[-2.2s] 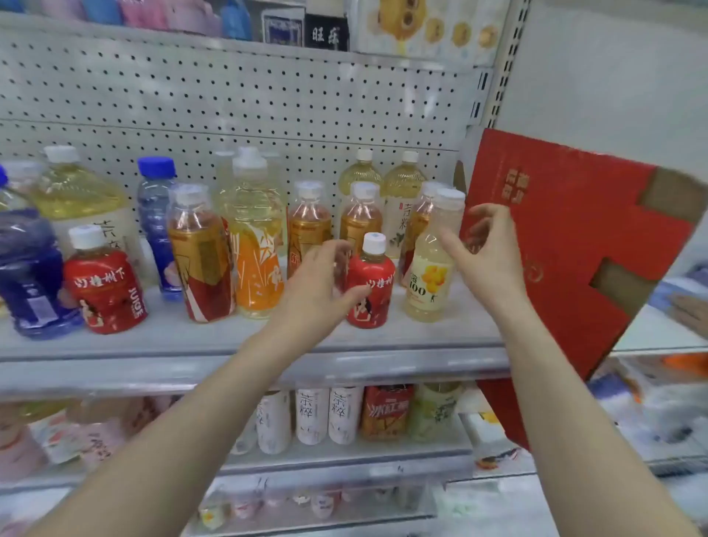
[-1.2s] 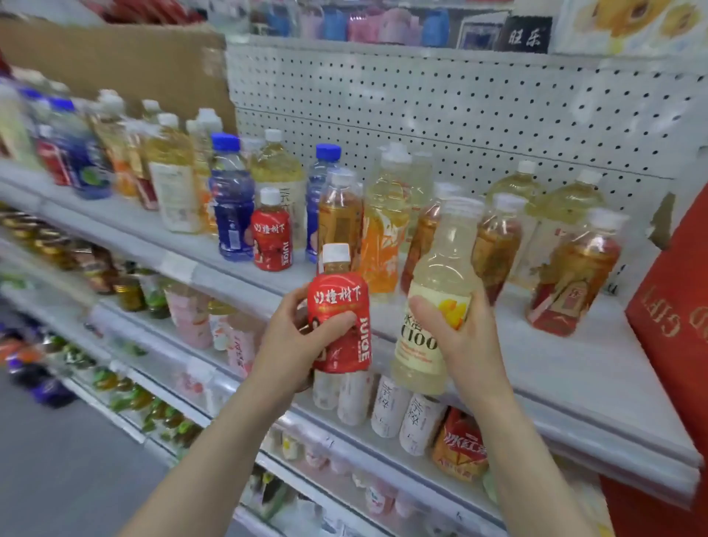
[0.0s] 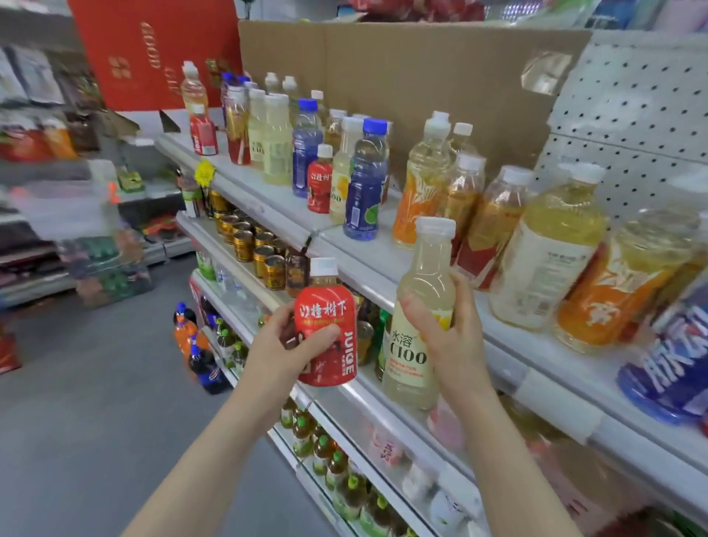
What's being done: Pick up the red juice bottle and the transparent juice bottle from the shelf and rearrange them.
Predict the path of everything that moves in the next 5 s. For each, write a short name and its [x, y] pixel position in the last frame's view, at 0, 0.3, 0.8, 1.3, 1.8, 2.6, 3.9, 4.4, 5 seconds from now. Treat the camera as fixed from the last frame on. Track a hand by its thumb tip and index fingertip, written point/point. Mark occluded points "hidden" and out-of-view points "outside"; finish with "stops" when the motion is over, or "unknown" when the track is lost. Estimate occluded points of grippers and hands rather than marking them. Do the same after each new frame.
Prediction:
small red juice bottle: [325, 327] [315, 263] [354, 250] [420, 241] stops
pale C100 juice bottle: [420, 316] [388, 262] [407, 264] [475, 281] [436, 221] [361, 201] [282, 221] [175, 176] [186, 153]
brown drink bottle with gold and red label: [493, 230] [493, 230] [493, 230] [493, 230] [493, 230] [469, 244] [357, 253] [234, 194] [257, 141]
left hand: [345, 328]/[314, 298] [323, 260]/[311, 243] [353, 250]/[359, 230] [424, 251]/[419, 210] [423, 283]/[435, 244] [362, 235]/[373, 220] [280, 226]/[299, 227] [170, 180]/[196, 181] [194, 157]/[203, 157]
right hand: [404, 302]/[425, 274] [374, 254]/[399, 232] [395, 249]/[439, 239] [459, 261]/[516, 245] [419, 210]/[464, 203] [478, 182]/[501, 175] [342, 235]/[375, 221] [230, 175]/[263, 166] [254, 132]/[280, 107]

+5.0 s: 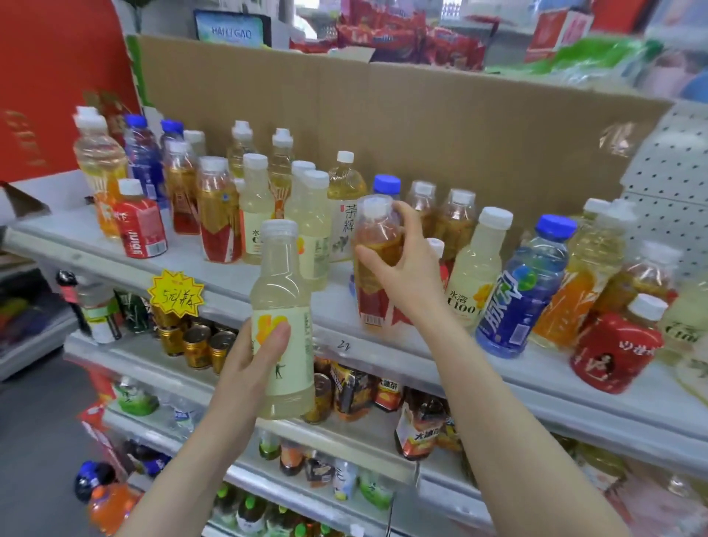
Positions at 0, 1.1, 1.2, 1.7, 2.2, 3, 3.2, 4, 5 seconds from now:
pale C100 juice bottle: [282, 321] [342, 311] [345, 312] [375, 333] [626, 494] outside outside outside outside
brown drink bottle with gold and red label: [378, 264] [343, 218] [343, 218] [343, 218] [343, 218] hidden hidden hidden hidden
pale C100 juice bottle: [476, 271] [476, 271] [457, 283] [508, 302] outside outside outside outside outside
left hand: [298, 325]/[291, 312] [353, 311]/[350, 301] [353, 319]/[355, 303] [377, 336]/[384, 327] outside/[659, 498] outside outside outside outside
right hand: [356, 247]/[389, 202] [472, 223]/[502, 201] [471, 226]/[505, 203] [498, 281]/[526, 271] outside outside outside outside outside

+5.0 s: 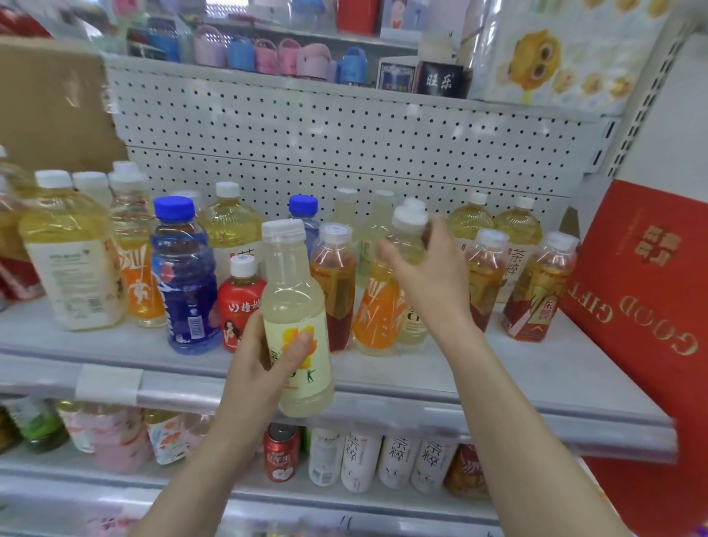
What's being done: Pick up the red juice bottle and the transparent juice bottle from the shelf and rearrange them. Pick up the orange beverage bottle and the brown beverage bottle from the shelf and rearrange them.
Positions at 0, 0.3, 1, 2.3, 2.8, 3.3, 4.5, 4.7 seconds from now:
pale C100 juice bottle: [295, 319] [365, 307] [397, 282] [369, 260] [368, 261] [368, 261] hidden hidden
orange sports drink bottle: [388, 282] [481, 306] [504, 309] [275, 323] [255, 331] [82, 404] outside outside
brown drink bottle with gold and red label: [334, 286] [334, 286] [334, 286] [334, 286] [334, 293] [215, 340] outside outside
left hand: [319, 335]/[296, 305] [392, 331]/[362, 294] [454, 325]/[412, 276] [298, 358]/[275, 323] [276, 348]/[257, 325] [42, 431]/[73, 393] outside outside
right hand: [381, 239]/[410, 224] [479, 248]/[502, 241] [512, 247]/[513, 240] [365, 260]/[382, 250] [320, 300]/[342, 273] [194, 337]/[210, 309] outside outside

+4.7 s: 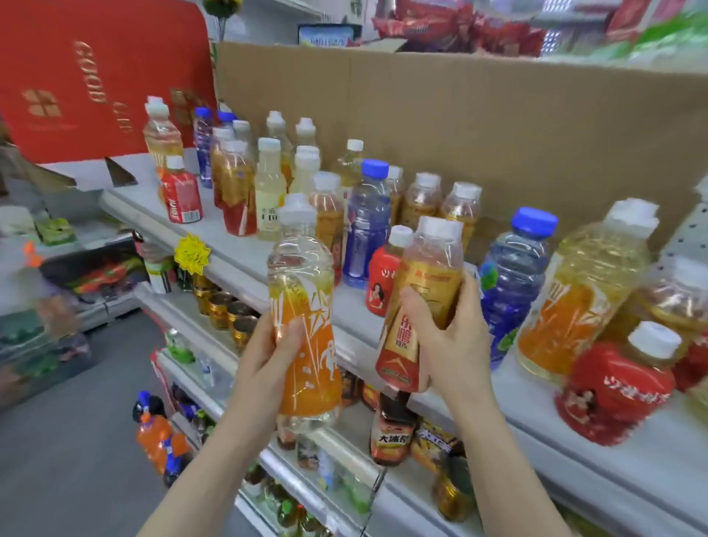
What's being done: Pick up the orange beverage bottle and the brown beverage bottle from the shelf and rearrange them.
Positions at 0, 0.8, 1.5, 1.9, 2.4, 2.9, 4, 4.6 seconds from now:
orange sports drink bottle: [303, 316] [299, 273] [275, 274] [194, 234] [232, 182] [243, 192] [283, 177] [287, 176]
brown drink bottle with gold and red label: [420, 307] [433, 258] [439, 248] stops
brown drink bottle with gold and red label: [238, 188] [238, 188] [238, 188] [238, 188] [233, 186] hidden [126, 127] [126, 127]
pale C100 juice bottle: [270, 188] [270, 188] [270, 188] [270, 188] [270, 188] [270, 188] [169, 170] [166, 175]
left hand: [301, 324]/[306, 303] [288, 274]/[302, 260] [262, 273]/[275, 265] [175, 232]/[199, 222] [246, 182]/[237, 152] [221, 155]/[204, 109] [160, 143]/[167, 136] [151, 146]/[168, 141]
right hand: [404, 290]/[432, 266] [425, 248]/[462, 225] [339, 201]/[360, 175] [174, 185]/[205, 175] [222, 144]/[249, 136] [236, 160]/[260, 148] [274, 155]/[308, 145] [252, 169]/[260, 164]

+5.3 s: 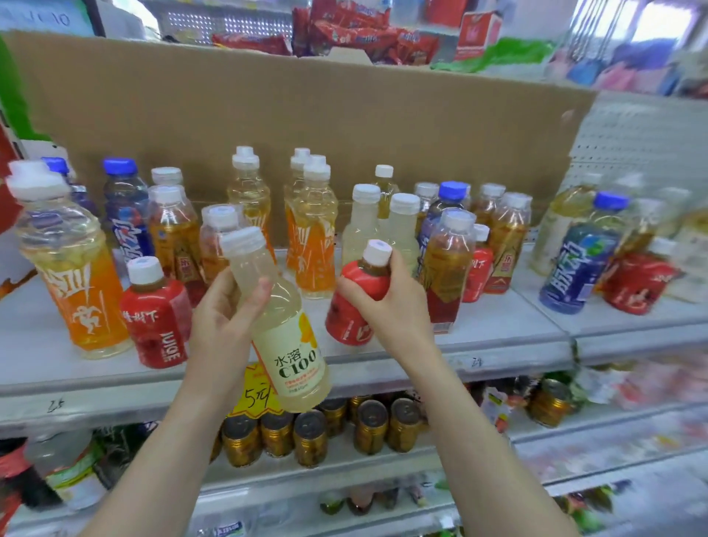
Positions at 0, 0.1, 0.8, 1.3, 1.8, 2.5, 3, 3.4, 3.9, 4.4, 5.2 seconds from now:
pale C100 juice bottle: [277, 321] [300, 323] [588, 332] [642, 299] [698, 285] [678, 293] [696, 267] outside outside outside outside
small red juice bottle: [360, 296] [394, 300] [666, 333] outside [681, 279] [659, 272] stops
brown drink bottle with gold and red label: hidden hidden [635, 228] [635, 228] [635, 228] [637, 231] [685, 182] outside outside outside outside
left hand: [268, 277]/[271, 260] [294, 281]/[297, 263] [597, 292]/[584, 279] [648, 265]/[644, 249] outside/[681, 243] [695, 262]/[675, 248] outside/[692, 219] outside outside outside outside
right hand: [338, 281]/[366, 256] [377, 283]/[404, 258] [655, 319]/[665, 291] [705, 287]/outside [677, 263]/[676, 247] [661, 224]/[649, 217] outside/[699, 158] outside outside outside outside

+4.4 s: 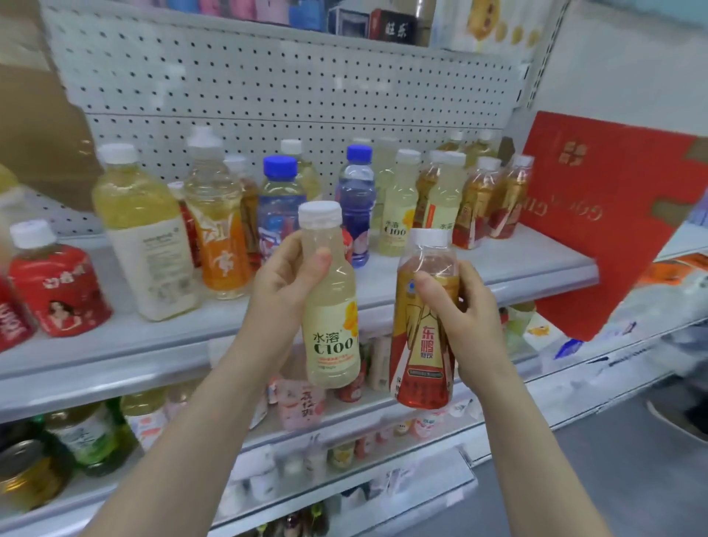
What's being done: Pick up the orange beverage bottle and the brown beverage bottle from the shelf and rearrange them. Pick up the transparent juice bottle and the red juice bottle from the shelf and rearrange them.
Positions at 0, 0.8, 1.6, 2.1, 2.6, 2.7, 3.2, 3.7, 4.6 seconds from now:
pale C100 juice bottle: [327, 296] [413, 215] [419, 193] [419, 193] [419, 193] [419, 193] hidden hidden hidden
brown drink bottle with gold and red label: [425, 321] [500, 243] [470, 223] [444, 233] [314, 310] [243, 350] outside outside outside
brown drink bottle with gold and red label: [477, 204] [477, 204] [477, 204] [494, 201] [420, 291] [371, 320] outside outside outside
left hand: [331, 247]/[335, 235] [427, 187]/[413, 172] [495, 236]/[475, 206] [485, 240]/[439, 224] [339, 321]/[310, 296] [266, 356]/[233, 333] outside outside outside
right hand: [421, 278]/[424, 259] [508, 207]/[498, 198] [511, 176]/[510, 174] [486, 198]/[493, 183] [412, 274]/[401, 251] [355, 304]/[352, 278] outside outside outside

